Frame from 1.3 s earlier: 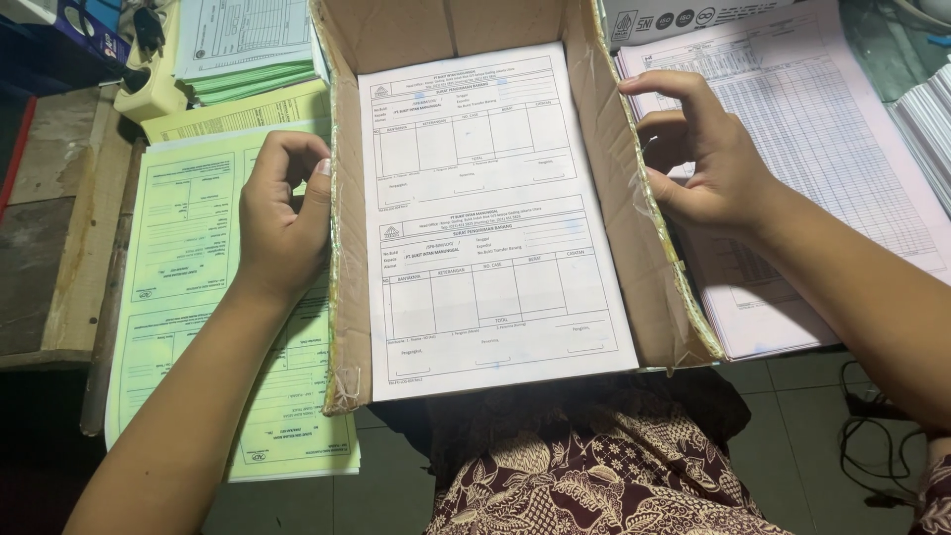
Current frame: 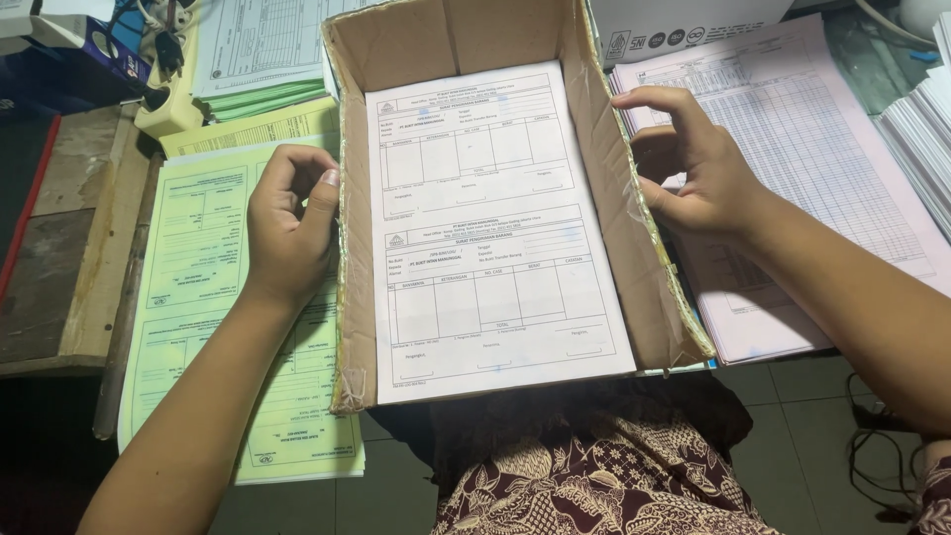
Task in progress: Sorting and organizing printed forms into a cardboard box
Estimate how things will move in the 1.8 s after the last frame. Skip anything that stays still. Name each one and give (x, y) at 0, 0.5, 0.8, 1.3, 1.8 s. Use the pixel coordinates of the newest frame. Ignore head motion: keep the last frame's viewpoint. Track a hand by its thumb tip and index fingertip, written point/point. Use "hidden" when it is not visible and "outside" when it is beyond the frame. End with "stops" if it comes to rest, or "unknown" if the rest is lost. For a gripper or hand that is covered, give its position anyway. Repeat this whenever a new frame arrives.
green printed form sheet: (226, 293) (226, 293) (226, 293) (226, 293) (201, 281)
left hand: (331, 174)/(333, 175) (281, 148)/(291, 147) (307, 403)/(301, 320) (331, 431)/(292, 352) (193, 411)/(177, 370)
right hand: (635, 179)/(623, 108) (653, 151)/(635, 107) (686, 139)/(658, 147) (663, 198)/(665, 197) (384, 259)/(398, 248)

